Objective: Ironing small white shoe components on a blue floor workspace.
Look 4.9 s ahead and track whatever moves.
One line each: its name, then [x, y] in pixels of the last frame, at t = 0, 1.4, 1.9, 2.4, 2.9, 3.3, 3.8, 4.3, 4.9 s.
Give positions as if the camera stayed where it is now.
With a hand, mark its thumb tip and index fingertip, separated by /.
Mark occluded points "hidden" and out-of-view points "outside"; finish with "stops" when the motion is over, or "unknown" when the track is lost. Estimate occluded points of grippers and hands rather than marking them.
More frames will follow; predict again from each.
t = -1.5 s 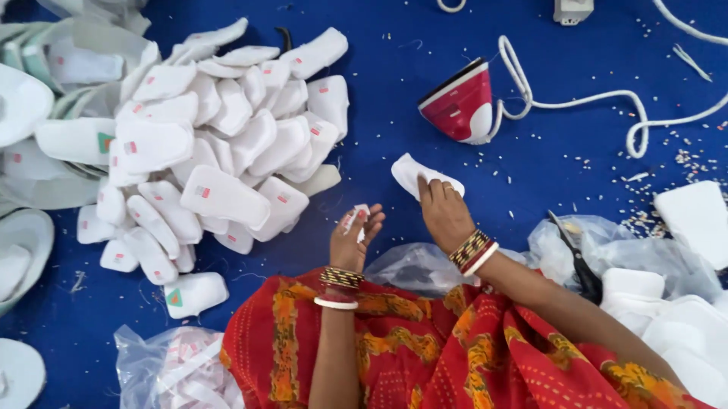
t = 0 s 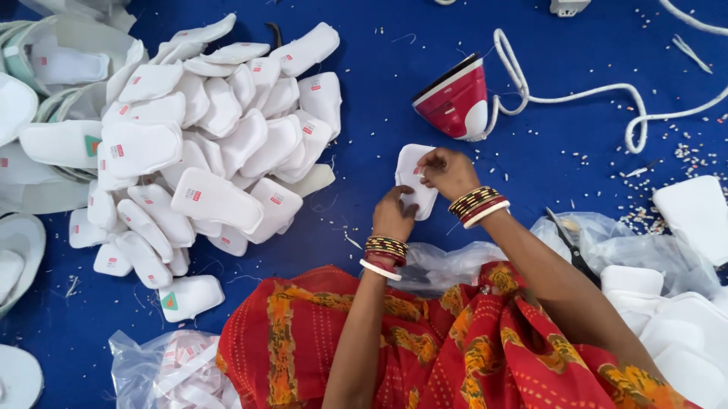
pink and white electric iron: [455, 101] [455, 101] [455, 101] [455, 101] [461, 96] [448, 124] [438, 121] [424, 133] [425, 125]
left hand: [415, 207]/[409, 191] [424, 204]/[417, 171] [424, 205]/[418, 172] [426, 204]/[419, 163] [426, 202]/[420, 160] [428, 201]/[422, 156] [422, 200]/[392, 195] [426, 199]/[398, 199] [424, 199]/[400, 205]
right hand: [426, 171]/[420, 165] [434, 166]/[425, 160] [426, 165]/[417, 163] [424, 159]/[417, 153] [459, 130]/[489, 111] [423, 136]/[452, 116] [408, 125]/[436, 115] [395, 139]/[422, 125] [398, 127]/[427, 111]

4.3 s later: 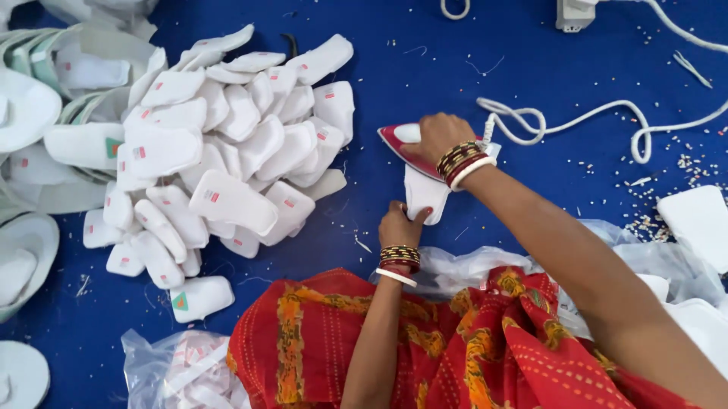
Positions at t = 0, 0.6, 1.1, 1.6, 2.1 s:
pink and white electric iron: [430, 148] [431, 140] [469, 98] [457, 110] [457, 110]
white padded shoe tongue: [425, 191] [426, 190] [199, 141] stops
white padded shoe tongue: [696, 222] [696, 222] [696, 222] [696, 222] [631, 202]
bunch of small red and white labels: hidden hidden [232, 210] [413, 228] [415, 224]
left hand: [431, 211]/[403, 211] [429, 210]/[405, 217] [222, 196]/[230, 186] [409, 225]/[418, 204] [422, 223]/[423, 201]
right hand: [402, 152]/[428, 140] [406, 141]/[432, 127] [464, 124]/[481, 111] [633, 179]/[665, 157] [621, 177]/[636, 170]

